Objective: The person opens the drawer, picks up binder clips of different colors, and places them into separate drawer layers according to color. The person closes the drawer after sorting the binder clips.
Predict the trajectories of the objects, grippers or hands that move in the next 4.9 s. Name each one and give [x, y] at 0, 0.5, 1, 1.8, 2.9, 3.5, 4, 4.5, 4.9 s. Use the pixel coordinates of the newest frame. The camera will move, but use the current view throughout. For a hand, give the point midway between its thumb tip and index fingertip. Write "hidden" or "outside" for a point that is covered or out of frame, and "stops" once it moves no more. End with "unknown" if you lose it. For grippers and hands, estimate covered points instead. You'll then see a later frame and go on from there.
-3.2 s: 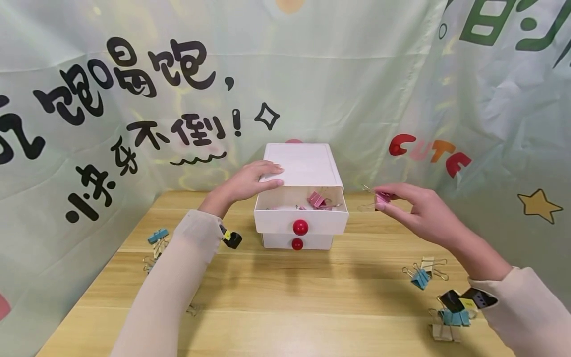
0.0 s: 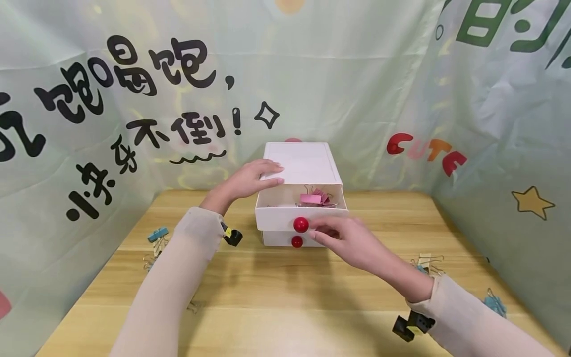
white drawer with red knob: [302, 211] [302, 211] [301, 210] [302, 201] [301, 194] stops
right hand: [312, 235] [306, 237] [302, 222] [302, 208] [305, 198] [307, 222] [305, 222] [301, 219] [301, 227]

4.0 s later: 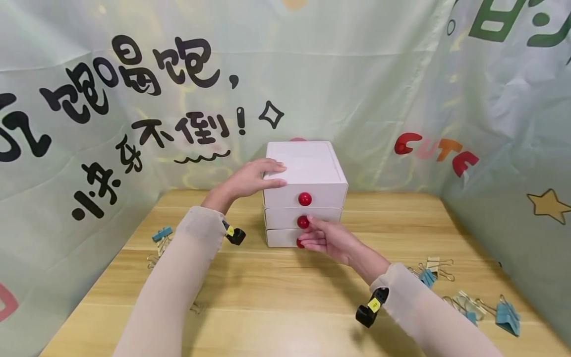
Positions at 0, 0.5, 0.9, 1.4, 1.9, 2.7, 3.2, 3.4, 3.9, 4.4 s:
white drawer with red knob: [303, 218] [305, 218] [306, 222] [307, 231] [306, 238] stops
right hand: [309, 223] [305, 220] [305, 229] [307, 242] [308, 259] [355, 266] [404, 256] [421, 258] [434, 269] [430, 278]

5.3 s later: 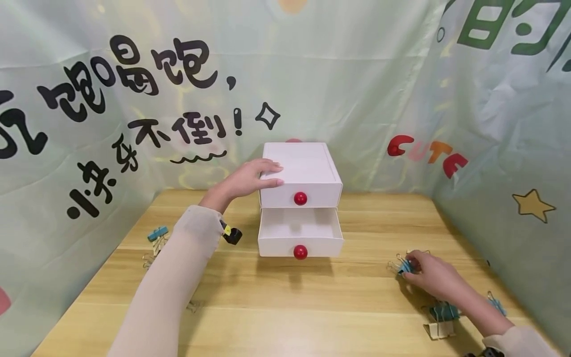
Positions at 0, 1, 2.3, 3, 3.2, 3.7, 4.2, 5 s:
small blue binder clip: [405, 267] [364, 226] [326, 230] stops
right hand: [410, 269] [370, 227] [329, 229] [350, 236] [359, 240] [384, 255] [410, 278] [435, 309]

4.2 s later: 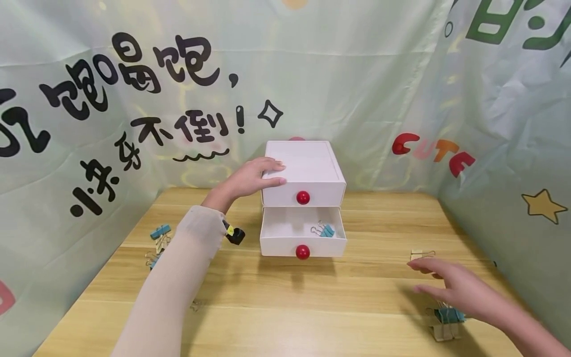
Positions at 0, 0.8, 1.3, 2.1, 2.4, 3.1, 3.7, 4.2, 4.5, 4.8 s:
wide blue binder clip: [450, 314] [445, 311] [443, 310] [447, 311] [442, 307] [423, 287] [401, 270] [383, 258] [374, 252] [366, 246]
pale yellow binder clip: [445, 331] [445, 331] [424, 313] [418, 316] stops
right hand: [415, 279] [441, 312] [432, 302] [447, 315] [445, 309] [431, 285] [412, 267] [394, 252] [385, 245] [379, 236]

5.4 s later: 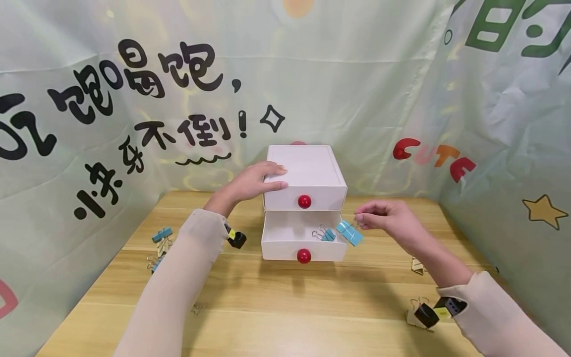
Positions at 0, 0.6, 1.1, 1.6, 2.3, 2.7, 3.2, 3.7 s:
wide blue binder clip: [350, 233] [321, 227] [304, 237] stops
right hand: [362, 218] [332, 213] [322, 222] [338, 230] [372, 248] [392, 258] [428, 272] [468, 282]

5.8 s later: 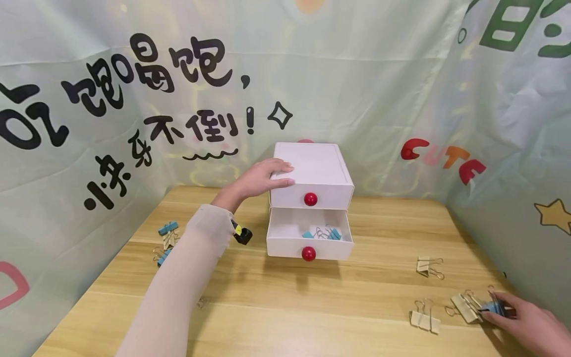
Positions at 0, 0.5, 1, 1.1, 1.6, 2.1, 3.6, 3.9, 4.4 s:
large blue binder clip: [493, 309] [467, 281] [441, 263] [436, 260] [416, 250] [397, 241] [335, 222] [324, 226] [310, 227]
right hand: [493, 308] [471, 276] [446, 261] [440, 259] [420, 248] [401, 237] [335, 223] [324, 228] [308, 227]

